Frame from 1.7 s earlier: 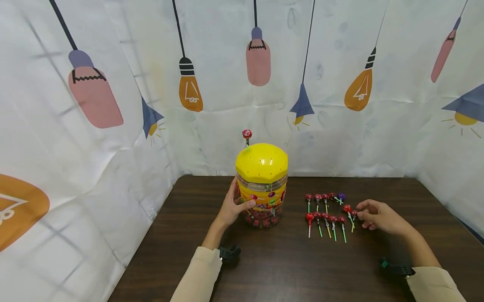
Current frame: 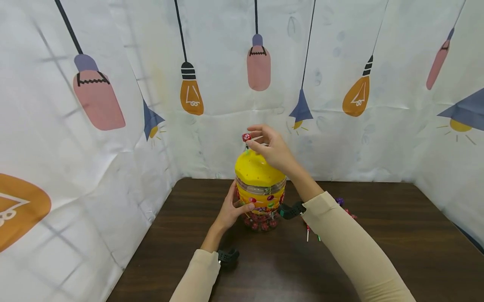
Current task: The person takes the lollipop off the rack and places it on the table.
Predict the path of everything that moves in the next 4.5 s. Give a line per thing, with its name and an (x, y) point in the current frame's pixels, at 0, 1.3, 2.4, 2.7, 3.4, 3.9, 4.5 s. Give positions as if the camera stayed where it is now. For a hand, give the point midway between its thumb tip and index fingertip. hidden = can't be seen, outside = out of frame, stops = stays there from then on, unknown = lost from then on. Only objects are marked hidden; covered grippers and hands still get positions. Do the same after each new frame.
red lollipop with green stick: (247, 140) (258, 137) (318, 166) (332, 176) (352, 193) (359, 202) (360, 212)
right hand: (239, 136) (249, 133) (312, 163) (325, 173) (346, 191) (353, 201) (354, 210)

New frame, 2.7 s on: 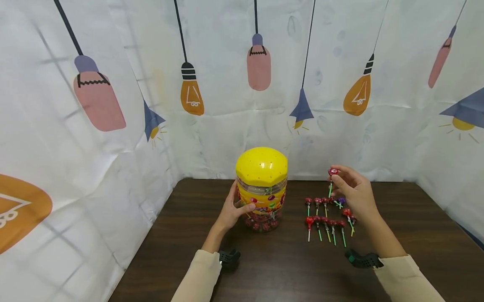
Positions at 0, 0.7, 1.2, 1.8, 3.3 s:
red lollipop with green stick: (333, 175) (353, 193) (360, 202) (362, 212) (362, 221)
right hand: (326, 173) (347, 191) (354, 200) (356, 210) (359, 217)

